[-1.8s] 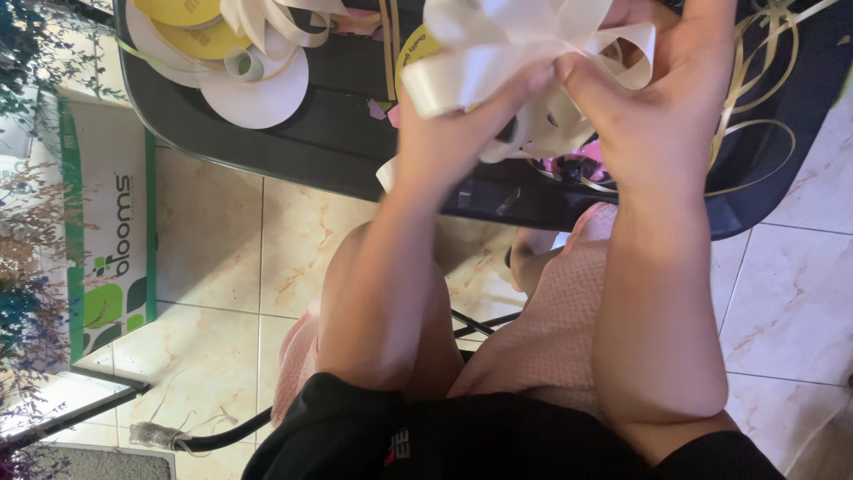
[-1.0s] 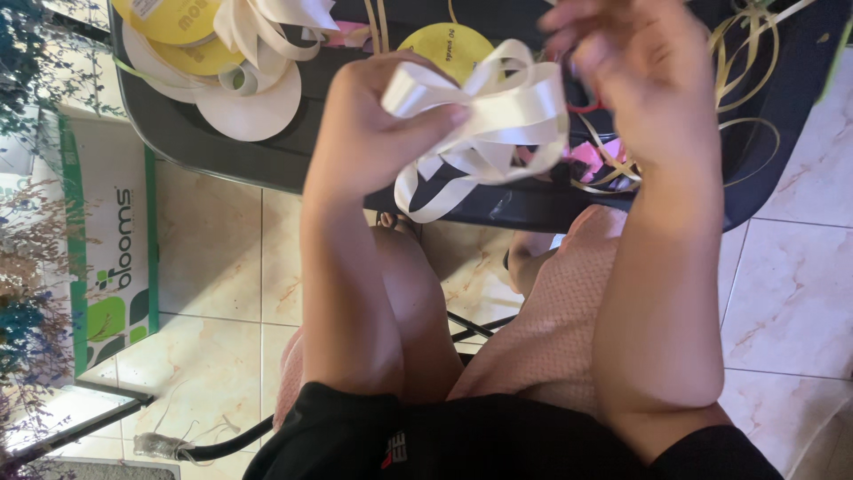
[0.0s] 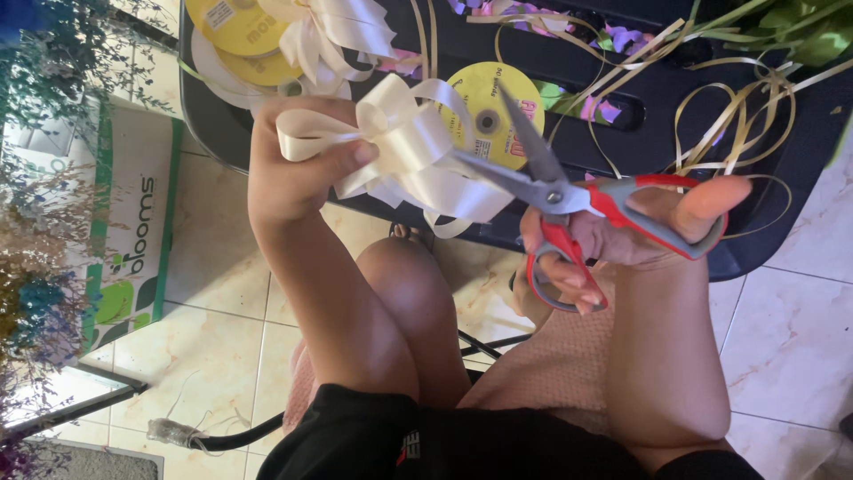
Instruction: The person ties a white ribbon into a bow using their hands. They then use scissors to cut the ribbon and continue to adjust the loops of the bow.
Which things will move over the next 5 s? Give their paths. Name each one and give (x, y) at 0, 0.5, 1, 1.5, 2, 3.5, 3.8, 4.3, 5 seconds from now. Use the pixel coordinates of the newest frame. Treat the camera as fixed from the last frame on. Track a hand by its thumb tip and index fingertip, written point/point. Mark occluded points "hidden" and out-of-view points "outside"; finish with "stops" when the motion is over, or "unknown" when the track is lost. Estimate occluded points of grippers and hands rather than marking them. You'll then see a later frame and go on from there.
white satin ribbon bow: (393, 147) (304, 264) (214, 295) (217, 295) (385, 212) (529, 167) (529, 173) (545, 185) (534, 148)
red and grey scissors: (580, 203) (583, 122) (603, 110) (599, 103) (628, 89) (622, 82) stops
left hand: (374, 151)/(362, 146) (239, 207)/(297, 231) (270, 279)/(203, 268) (264, 291)/(202, 273) (347, 188)/(345, 159) (507, 173)/(501, 163) (503, 172)/(507, 162) (523, 178)/(525, 175) (524, 155)/(514, 154)
right hand: (740, 184)/(529, 243) (686, 129)/(526, 140) (707, 113)/(551, 121) (678, 103)/(552, 118) (619, 98)/(625, 82) (581, 126)/(556, 133) (567, 164)/(567, 155) (588, 151)/(595, 159) (583, 125)/(546, 136)

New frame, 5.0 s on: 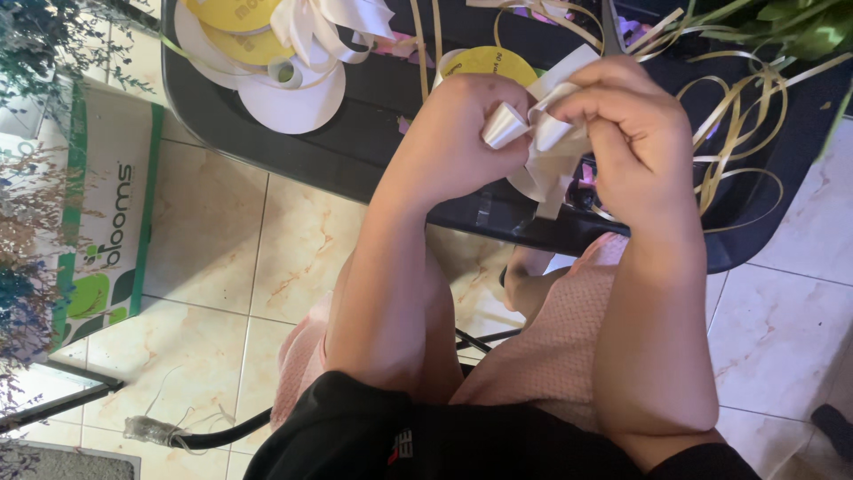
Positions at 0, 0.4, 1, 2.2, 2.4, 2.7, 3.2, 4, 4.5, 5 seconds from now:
white satin ribbon bow: (540, 133) (485, 52) (564, 55) (519, 87) (533, 108) (544, 114) (551, 102) (536, 102) stops
left hand: (528, 141)/(519, 139) (462, 67)/(453, 49) (545, 70)/(521, 85) (511, 111)/(497, 107) (531, 124)/(503, 129) (538, 128)/(513, 131) (543, 107)/(523, 115) (524, 109)/(525, 102) (529, 107)/(508, 114) (537, 99)/(528, 98)
right hand: (590, 110)/(553, 121) (553, 146)/(550, 162) (600, 105)/(598, 90) (524, 175)/(552, 168) (613, 124)/(574, 117) (562, 139)/(566, 142) (560, 133)/(576, 114) (553, 136)/(557, 106) (543, 138)/(564, 96) (556, 131)/(560, 106)

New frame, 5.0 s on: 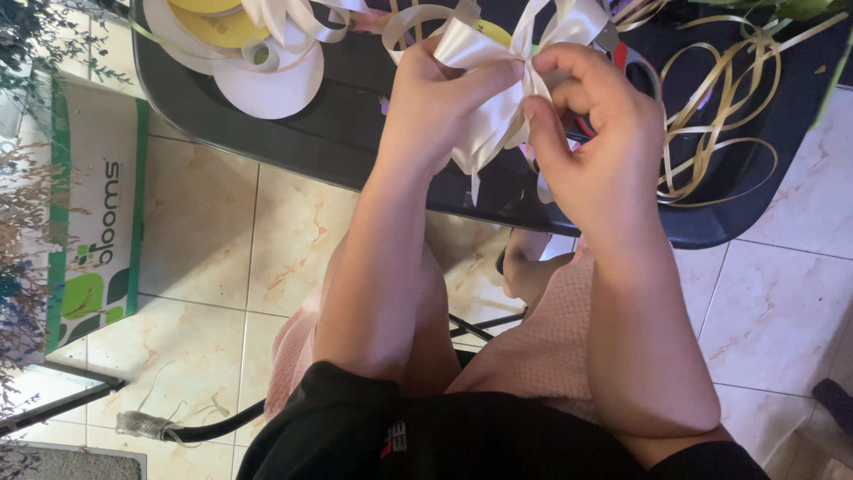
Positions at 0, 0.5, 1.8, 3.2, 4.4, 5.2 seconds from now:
white satin ribbon bow: (517, 67) (528, 66) (574, 89) (510, 48) (504, 58) (466, 48)
left hand: (515, 69)/(506, 69) (527, 78)/(514, 69) (571, 91)/(556, 86) (496, 37)/(482, 45) (512, 61)/(482, 81) (457, 30)/(438, 39)
right hand: (536, 101)/(538, 73) (525, 116)/(546, 69) (576, 89)/outside (569, 75)/(552, 85) (537, 72)/(522, 89) (554, 82)/(546, 86)

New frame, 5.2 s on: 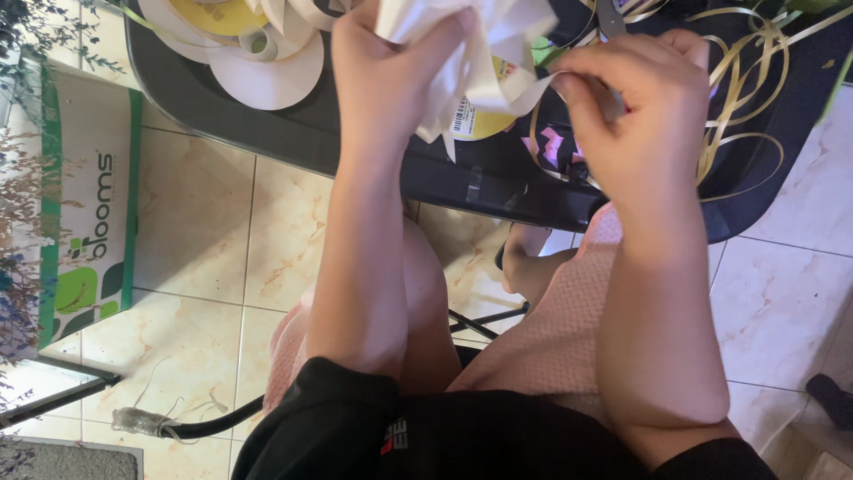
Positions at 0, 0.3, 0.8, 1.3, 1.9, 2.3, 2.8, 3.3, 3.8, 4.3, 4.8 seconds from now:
white satin ribbon bow: (473, 37) (506, 53) (527, 45) (563, 46) (465, 24) (523, 32) (555, 53) (555, 77) (552, 74) (564, 151) (542, 160)
left hand: (465, 18)/(445, 27) (506, 51)/(473, 69) (534, 42)/(509, 52) (569, 57)/(546, 64) outside/(444, 18) (513, 21)/(492, 16) (551, 60)/(524, 69) (552, 84)/(525, 84) (540, 92)/(536, 80) (525, 148)/(544, 150) (517, 152)/(499, 150)
right hand: (563, 74)/(555, 78) (541, 62)/(519, 76) (549, 63)/(556, 58) (574, 57)/(569, 77) (571, 96)/(570, 110) (560, 67)/(565, 70) (545, 55)/(591, 61) (545, 84)/(574, 78) (555, 80)/(594, 67) (593, 125)/(592, 100) (552, 168)/(538, 151)

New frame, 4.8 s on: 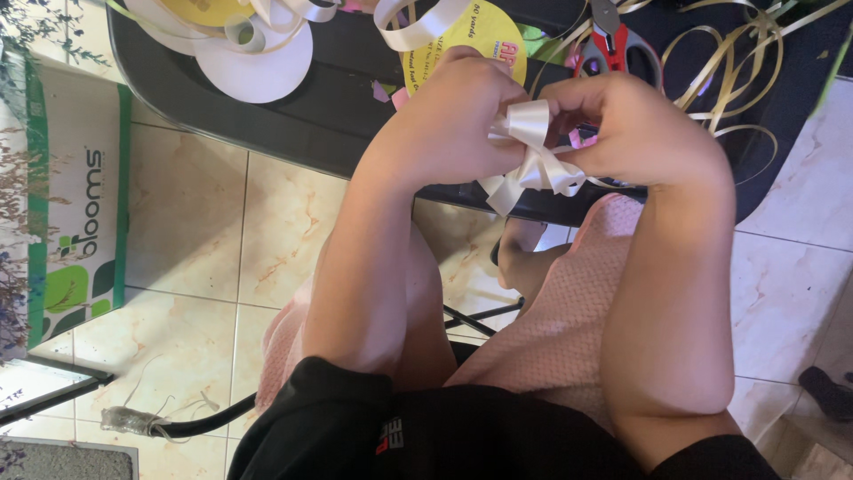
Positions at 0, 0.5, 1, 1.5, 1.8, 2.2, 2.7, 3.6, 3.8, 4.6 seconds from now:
white satin ribbon bow: (536, 153) (535, 130) (574, 79) (602, 73) (599, 73) (621, 63) (617, 61) (609, 51) (607, 44) (593, 47)
left hand: (510, 145)/(492, 143) (509, 132)/(481, 124) (537, 52)/(505, 27) (555, 77)/(554, 87) (549, 62)/(551, 80) (574, 47)/(527, 102) (564, 29)/(483, 95) (590, 71)/(577, 103) (580, 61)/(585, 61) (571, 69)/(579, 64)
right hand: (546, 162)/(531, 144) (550, 142)/(541, 133) (577, 90)/(569, 59) (603, 99)/(592, 47) (601, 99)/(592, 55) (625, 72)/(612, 35) (617, 68)/(615, 25) (590, 78)/(617, 31) (604, 47)/(636, 45) (598, 55)/(611, 66)

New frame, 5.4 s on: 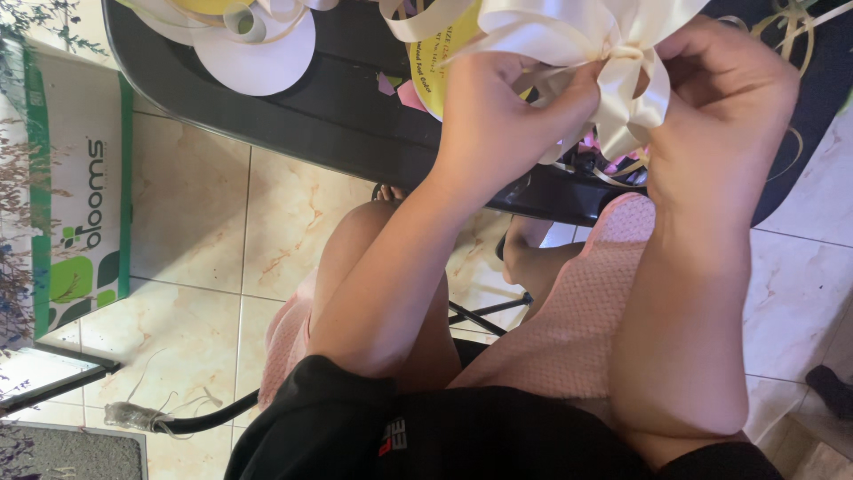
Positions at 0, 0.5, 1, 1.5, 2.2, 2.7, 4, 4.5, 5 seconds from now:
white satin ribbon bow: (613, 51) (611, 54) (580, 47) (563, 47) (547, 45) (560, 56) (509, 27) (504, 45) (500, 30)
thin gold ribbon strip: hidden hidden hidden hidden hidden (697, 113) (608, 36) (651, 20) (664, 23)
left hand: (598, 71)/(581, 103) (594, 72)/(562, 90) (564, 54)/(546, 45) (562, 51)/(526, 90) (553, 67)/(563, 67) (561, 74)/(567, 76) (504, 43)/(521, 15) (503, 60)/(517, 38) (500, 32)/(520, 22)
right hand: (611, 59)/(637, 61) (616, 53)/(636, 58) (626, 79)/(599, 54) (637, 53)/(620, 58) (725, 48)/(726, 32) (690, 130)/(696, 115) (630, 66)/(603, 90) outside outside

